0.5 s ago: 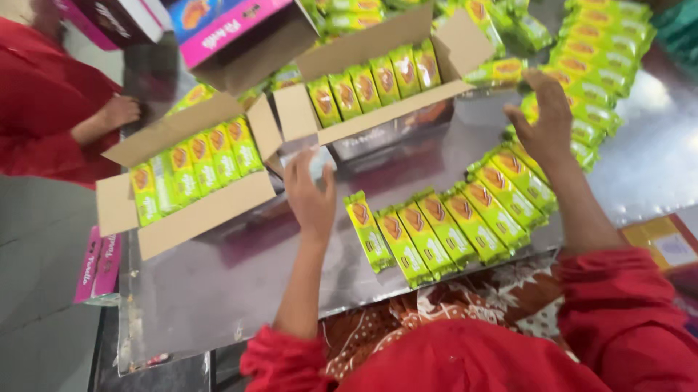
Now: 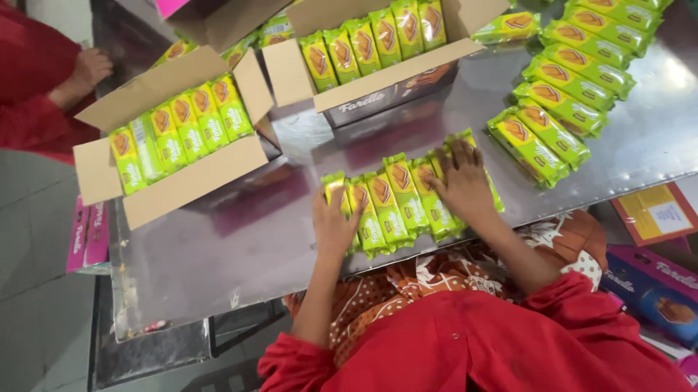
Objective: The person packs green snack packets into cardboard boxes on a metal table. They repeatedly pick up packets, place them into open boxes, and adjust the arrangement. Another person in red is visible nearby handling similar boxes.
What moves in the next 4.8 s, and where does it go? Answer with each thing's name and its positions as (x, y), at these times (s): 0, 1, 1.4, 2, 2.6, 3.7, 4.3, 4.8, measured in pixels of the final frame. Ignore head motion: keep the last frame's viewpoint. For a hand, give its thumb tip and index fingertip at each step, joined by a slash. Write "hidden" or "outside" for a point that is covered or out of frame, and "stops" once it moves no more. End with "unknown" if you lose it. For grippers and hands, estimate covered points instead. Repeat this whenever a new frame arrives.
open cardboard box: (376, 60) (376, 60) (376, 60) (376, 60) (387, 108) (353, 143) stops
row of green snack packets: (395, 205) (376, 229) (381, 77) (399, 75) (380, 118) (355, 137) stops
row of green snack packets: (556, 114) (556, 114) (556, 114) (556, 114) (556, 114) (477, 211) (363, 237) (344, 275)
single green snack packet: (484, 180) (460, 201) (460, 201) (460, 201) (460, 201) (426, 227) hidden hidden
left hand: (364, 206)/(343, 188) (343, 246)/(314, 219) (316, 136)/(278, 115) (386, 105)/(375, 77) (369, 149)/(366, 114) (420, 228)/(409, 199) (347, 222)/(311, 203) (348, 274)/(307, 246)
right hand: (428, 180)/(441, 150) (410, 232)/(417, 181) (434, 85)/(477, 49) (431, 93)/(416, 57) (414, 140)/(393, 94) (487, 197)/(516, 166) (402, 197)/(417, 156) (404, 242)/(420, 194)

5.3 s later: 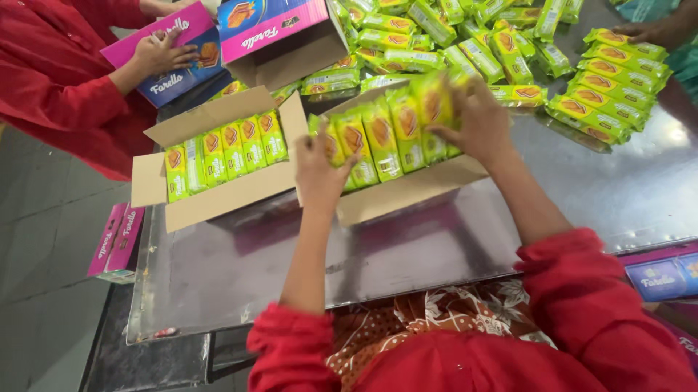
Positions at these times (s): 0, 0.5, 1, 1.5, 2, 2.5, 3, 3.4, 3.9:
open cardboard box: (395, 158) (395, 162) (411, 219) (419, 228) (413, 217) (406, 209) (406, 142) stops
row of green snack packets: (387, 135) (393, 148) (414, 204) (415, 219) (408, 208) (409, 202) (409, 134) stops
left hand: (361, 165)/(324, 127) (372, 177)/(344, 142) (390, 208)/(359, 177) (414, 242)/(416, 229) (423, 251)/(410, 243) (419, 251)/(405, 238) (450, 182)/(439, 157) (453, 228)/(454, 209) (454, 227)/(455, 210)
right hand: (430, 135)/(451, 85) (428, 158)/(438, 119) (458, 225)/(455, 179) (404, 185)/(417, 188) (403, 195)/(414, 190) (525, 199)/(533, 186) (538, 216)/(549, 205) (534, 210)/(542, 203) (533, 212)/(540, 204)

